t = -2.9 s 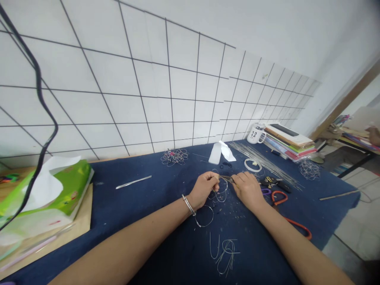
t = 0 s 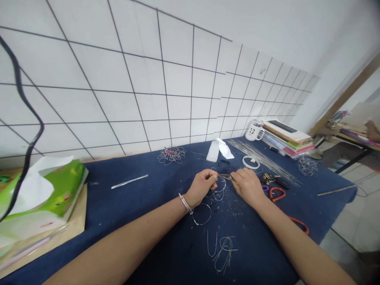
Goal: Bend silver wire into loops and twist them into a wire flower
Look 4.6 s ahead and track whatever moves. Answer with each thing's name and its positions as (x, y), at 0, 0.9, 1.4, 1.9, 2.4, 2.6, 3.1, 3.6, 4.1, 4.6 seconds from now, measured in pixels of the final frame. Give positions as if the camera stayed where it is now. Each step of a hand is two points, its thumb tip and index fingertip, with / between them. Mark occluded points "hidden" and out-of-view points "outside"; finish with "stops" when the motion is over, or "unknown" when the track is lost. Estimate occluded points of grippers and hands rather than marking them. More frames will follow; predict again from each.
looped silver wire flower piece: (218, 188) (218, 188) (218, 188) (218, 188) (219, 188) (216, 185) (219, 194) (223, 201) (219, 198) (219, 198)
left hand: (217, 176)/(218, 178) (217, 176)/(217, 177) (217, 177)/(217, 178) (217, 177)/(217, 178) (217, 177)/(217, 177) (215, 174)/(215, 175) (219, 179)/(218, 181) (227, 190)/(227, 186) (222, 184)/(221, 186) (223, 186)/(222, 189)
right hand: (234, 179)/(232, 177) (232, 181)/(230, 177) (233, 181)/(229, 177) (233, 181)/(230, 177) (233, 180)/(230, 177) (235, 177)/(233, 173) (226, 186)/(225, 186) (231, 191)/(230, 191) (232, 193)/(228, 188) (231, 192)/(228, 187)

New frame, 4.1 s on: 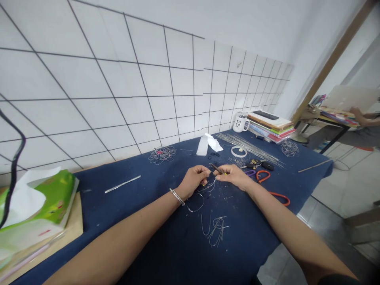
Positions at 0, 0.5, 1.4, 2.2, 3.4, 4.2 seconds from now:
left hand: (210, 171)/(209, 174) (211, 173)/(210, 176) (214, 176)/(213, 177) (213, 175)/(214, 175) (204, 165)/(206, 168) (206, 166)/(208, 168)

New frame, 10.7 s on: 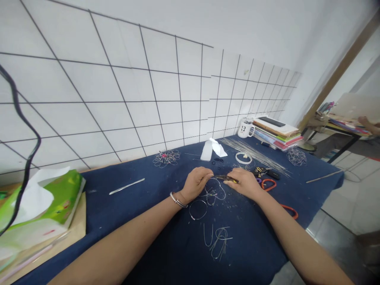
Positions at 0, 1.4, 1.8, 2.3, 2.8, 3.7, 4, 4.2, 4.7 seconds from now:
yellow and black pliers: (227, 178) (226, 185) (226, 184) (226, 184) (226, 183) (229, 177) (229, 181) (225, 188) (213, 196)
looped silver wire flower piece: (213, 190) (213, 196) (213, 197) (213, 197) (213, 194) (209, 190) (207, 188) (204, 185) (202, 183)
left hand: (212, 175)/(214, 176) (214, 183)/(215, 182) (214, 183)/(215, 182) (214, 183)/(215, 182) (213, 180)/(215, 180) (209, 175)/(211, 176) (204, 171)/(206, 175) (201, 168)/(203, 172) (198, 165)/(201, 170)
right hand: (227, 182)/(228, 180) (226, 191)/(232, 191) (226, 190)/(232, 191) (226, 191)/(233, 191) (226, 189)/(232, 190) (227, 182)/(231, 183) (225, 185)/(230, 186) (222, 193)/(223, 192) (217, 196)/(214, 194)

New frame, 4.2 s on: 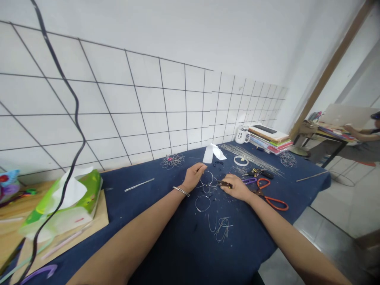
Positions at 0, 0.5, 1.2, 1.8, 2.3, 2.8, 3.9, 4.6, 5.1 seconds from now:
yellow and black pliers: (225, 184) (215, 190) (214, 191) (218, 190) (218, 190) (218, 191) (226, 177) stops
looped silver wire flower piece: (208, 180) (205, 180) (205, 179) (206, 179) (206, 179) (206, 179) (208, 184) (211, 187) (212, 188)
left hand: (205, 166)/(206, 170) (202, 165)/(204, 169) (202, 164)/(204, 169) (202, 164)/(205, 169) (203, 164)/(205, 169) (203, 164)/(205, 169) (208, 169)/(209, 174) (211, 173)/(211, 179) (212, 174)/(213, 178)
right hand: (223, 187)/(224, 187) (218, 190)/(216, 189) (218, 189)/(219, 190) (225, 190)/(224, 190) (225, 191)/(224, 190) (225, 191)/(224, 190) (227, 181)/(225, 181) stops

